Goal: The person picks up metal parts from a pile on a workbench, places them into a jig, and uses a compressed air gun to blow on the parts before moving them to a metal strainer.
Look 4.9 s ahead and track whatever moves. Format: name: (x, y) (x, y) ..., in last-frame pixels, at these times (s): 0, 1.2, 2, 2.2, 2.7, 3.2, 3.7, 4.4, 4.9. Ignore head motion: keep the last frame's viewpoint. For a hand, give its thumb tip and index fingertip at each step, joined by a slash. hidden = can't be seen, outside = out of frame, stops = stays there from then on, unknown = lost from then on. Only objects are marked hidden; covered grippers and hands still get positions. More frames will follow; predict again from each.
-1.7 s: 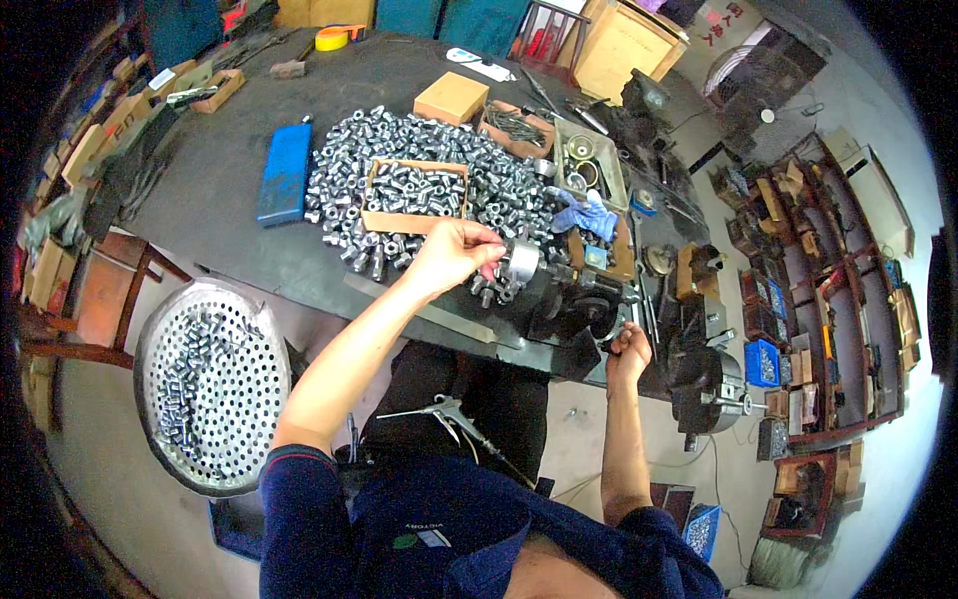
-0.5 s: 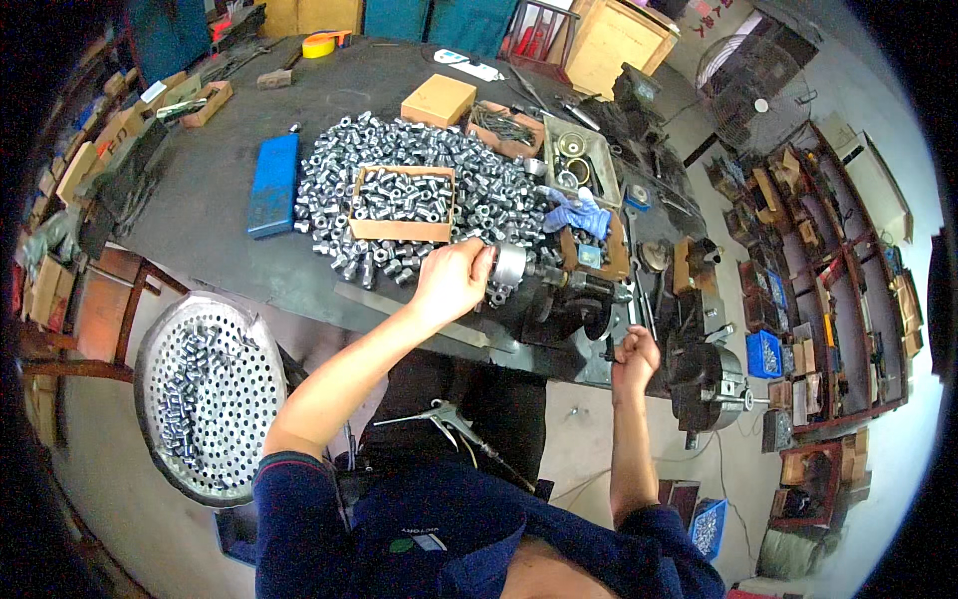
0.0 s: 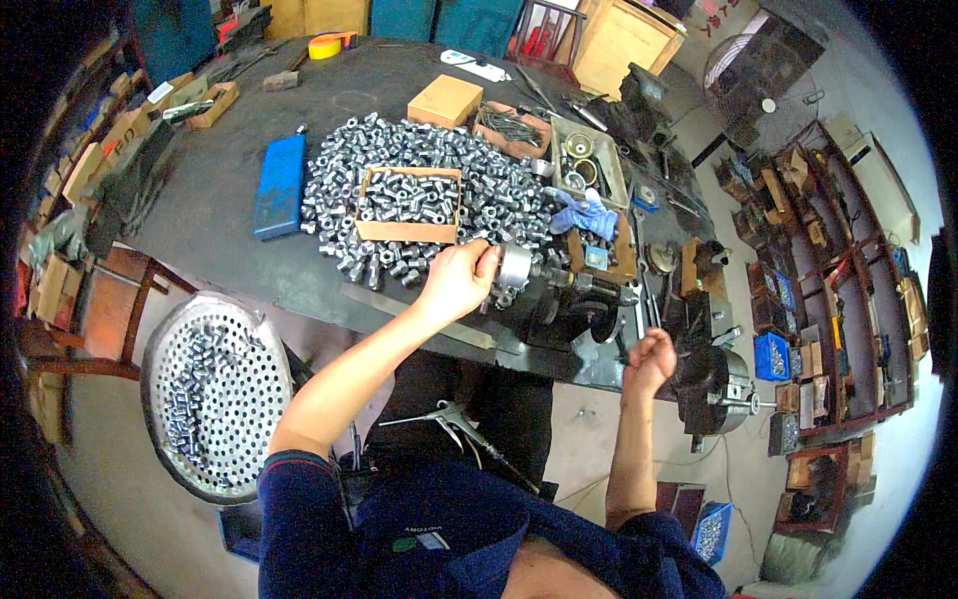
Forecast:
black hand crank of the jig: (626, 347) (613, 349) (613, 343) (613, 343) (615, 346) (635, 337) (641, 322) (638, 318) (615, 321)
small steel fitting: (495, 264) (317, 220) hidden hidden hidden hidden hidden hidden hidden
small steel fitting: hidden hidden (218, 348) (307, 305) (500, 258) (497, 261) stops
left hand: (498, 251)/(482, 267) (315, 234)/(314, 216) (226, 353)/(223, 349) (305, 314)/(304, 299) (494, 260)/(499, 254) (495, 257)/(499, 261) (495, 259)/(499, 257) (492, 260)/(498, 256) (501, 249)/(484, 264)
right hand: (667, 331)/(651, 329) (647, 330)/(639, 325) (646, 329)/(637, 325) (643, 329)/(635, 324) (645, 331)/(635, 327) (678, 317)/(665, 316) (690, 291)/(675, 289) (684, 284)/(672, 281) (638, 309)/(629, 311)

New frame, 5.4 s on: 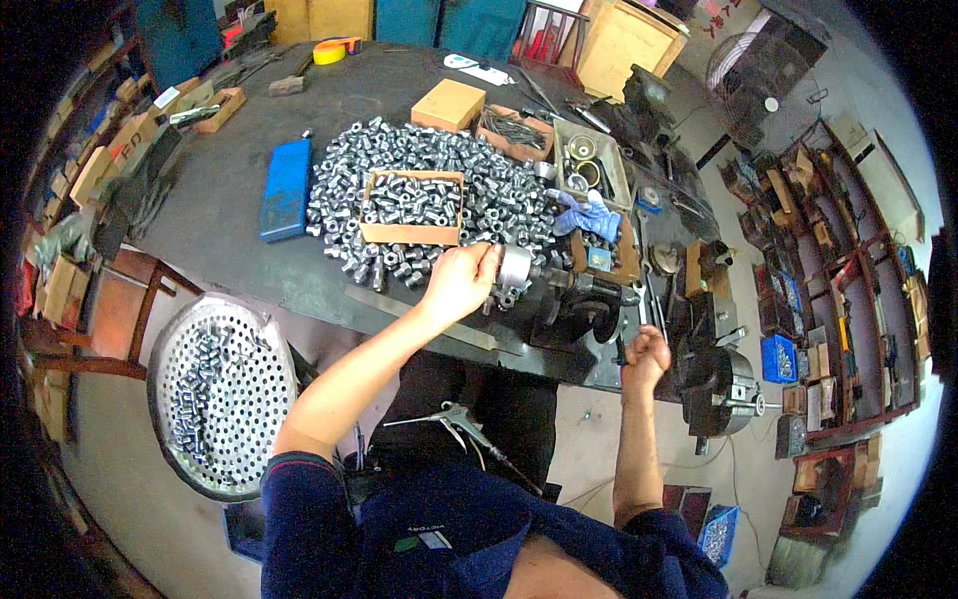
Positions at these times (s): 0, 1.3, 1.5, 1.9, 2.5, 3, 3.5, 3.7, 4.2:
black hand crank of the jig: (623, 346) (614, 347) (621, 345) (622, 342) (615, 338) (614, 342) (618, 343) (616, 345) (645, 329)
small steel fitting: (495, 264) (285, 227) (208, 344) hidden hidden hidden hidden hidden hidden
small steel fitting: hidden hidden hidden hidden hidden (234, 348) (487, 259) (497, 262) (496, 259)
left hand: (499, 249)/(484, 267) (286, 233)/(288, 223) (212, 352)/(212, 340) (222, 371)/(216, 368) (224, 378)/(222, 374) (245, 355)/(242, 353) (483, 257)/(485, 253) (497, 261)/(497, 255) (497, 251)/(496, 260)
right hand: (657, 326)/(644, 327) (645, 329)/(640, 323) (646, 327)/(639, 321) (647, 324)/(640, 320) (642, 330)/(633, 327) (642, 330)/(631, 326) (645, 330)/(636, 326) (646, 331)/(636, 326) (686, 307)/(673, 305)

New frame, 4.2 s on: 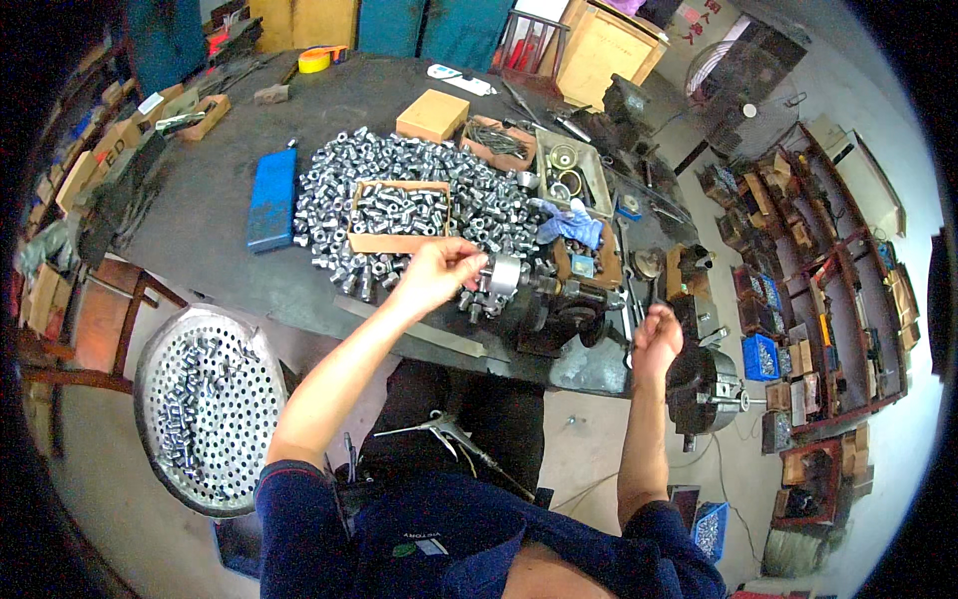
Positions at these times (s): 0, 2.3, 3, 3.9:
black hand crank of the jig: (629, 332) (600, 352) stops
small steel fitting: (484, 268) (267, 236) hidden hidden
left hand: (485, 261)/(483, 270) (274, 243)/(273, 234) (215, 391)/(209, 390) (344, 310)/(345, 297)
right hand: (667, 310)/(655, 308) (605, 331)/(597, 327) (629, 331)/(622, 323) (629, 337)/(619, 333)

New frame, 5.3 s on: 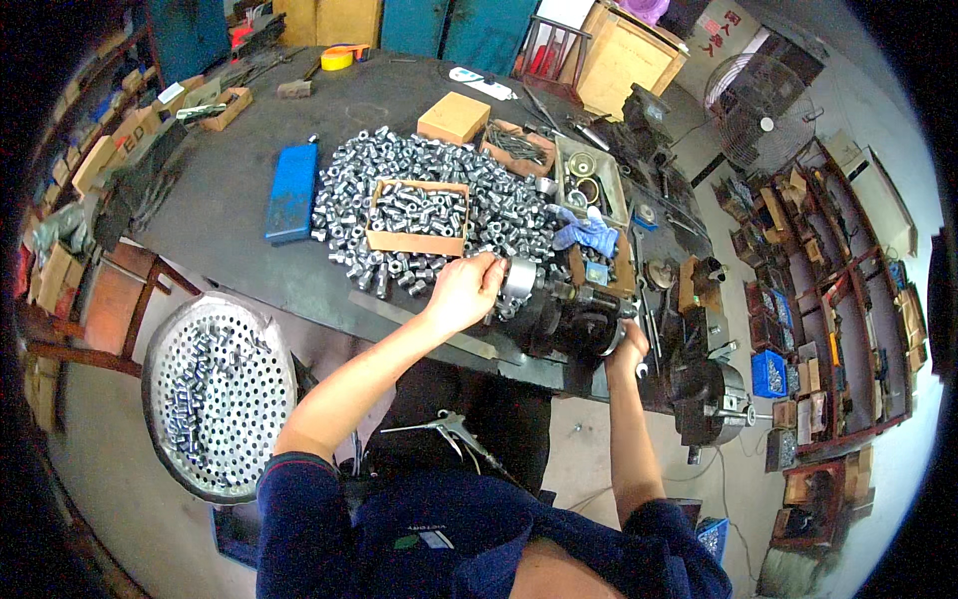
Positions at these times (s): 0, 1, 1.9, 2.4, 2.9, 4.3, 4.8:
black hand crank of the jig: (615, 334) (611, 355) (606, 353) (609, 353) (608, 354) (620, 324) (610, 348)
small steel fitting: (501, 274) (470, 234) (192, 361) hidden hidden hidden hidden
small steel fitting: hidden hidden hidden hidden (437, 277) (503, 275) (499, 274)
left hand: (503, 265)/(489, 276) (471, 234)/(459, 242) (192, 365)/(194, 353) (237, 359)/(229, 358) (425, 279)/(429, 274) (506, 260)/(490, 277) (502, 260)/(487, 279)
right hand: (633, 321)/(627, 319) (639, 339)/(630, 338) (633, 337)/(627, 331) (637, 340)/(629, 334) (634, 341)/(626, 333) (633, 302)/(628, 303) (635, 330)/(627, 330)

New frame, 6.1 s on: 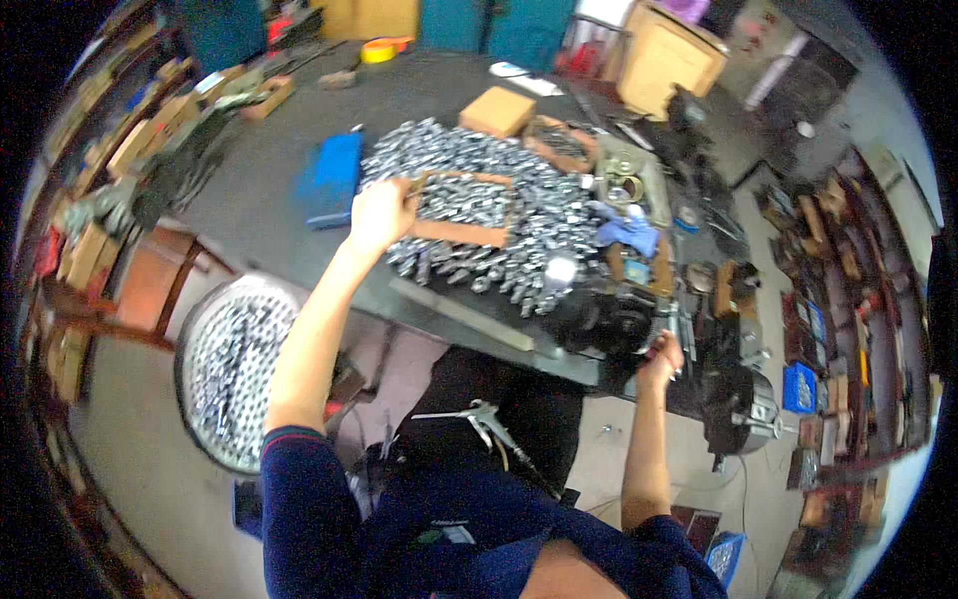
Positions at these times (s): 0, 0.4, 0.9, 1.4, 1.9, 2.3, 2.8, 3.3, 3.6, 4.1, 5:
black hand crank of the jig: (645, 349) (652, 354) (651, 357) (648, 357) (649, 360) (660, 367) (670, 317) (649, 355) (666, 314) (664, 338) (644, 363)
small steel fitting: (415, 189) (240, 325) hidden hidden hidden hidden hidden hidden hidden hidden hidden
small steel fitting: hidden hidden hidden (502, 263) (548, 266) (551, 268) (551, 270) (546, 270) (547, 266) (549, 250) (240, 286)
left hand: (408, 200)/(402, 197) (244, 334)/(244, 326) (262, 319)/(259, 315) (482, 269)/(485, 260) (543, 267)/(546, 261) (545, 271)/(551, 264) (552, 260)/(538, 273) (546, 258)/(534, 269) (548, 254)/(534, 264) (539, 243)/(529, 257) (246, 300)/(249, 287)
right hand: (672, 335)/(665, 333) (673, 338)/(667, 336) (675, 343)/(667, 336) (674, 343)/(665, 339) (680, 351)/(669, 348) (697, 351)/(686, 350) (690, 292)/(681, 289) (675, 339)/(666, 338) (696, 285)/(686, 281) (671, 313)/(666, 312) (675, 350)/(670, 343)

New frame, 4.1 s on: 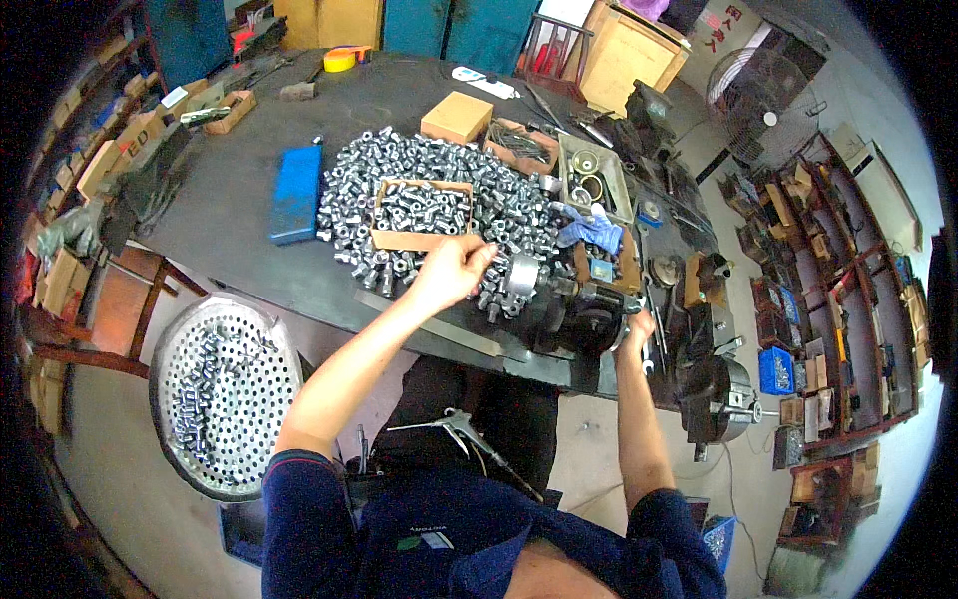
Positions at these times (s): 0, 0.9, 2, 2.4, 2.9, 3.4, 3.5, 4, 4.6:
black hand crank of the jig: (624, 326) (606, 353) (605, 345) (608, 353) (625, 349) (627, 313) (615, 327) (622, 303) (613, 301)
small steel fitting: (495, 253) (200, 319) hidden hidden hidden hidden hidden hidden hidden
small steel fitting: hidden hidden (379, 287) (490, 269) (493, 272) (501, 271) (493, 272) (492, 271) (463, 249)
left hand: (484, 248)/(476, 262) (208, 334)/(208, 319) (378, 290)/(376, 283) (485, 270)/(486, 263) (490, 272)/(492, 267) (496, 274)/(499, 269) (497, 274)/(500, 271) (493, 263)/(492, 274) (454, 251)/(451, 250)
right hand: (629, 301)/(624, 301) (637, 336)/(631, 331) (637, 331)/(627, 329) (637, 337)/(627, 334) (663, 331)/(651, 330) (638, 288)/(631, 285) (631, 311)/(621, 309) (650, 269)/(640, 267) (629, 270)/(619, 267)

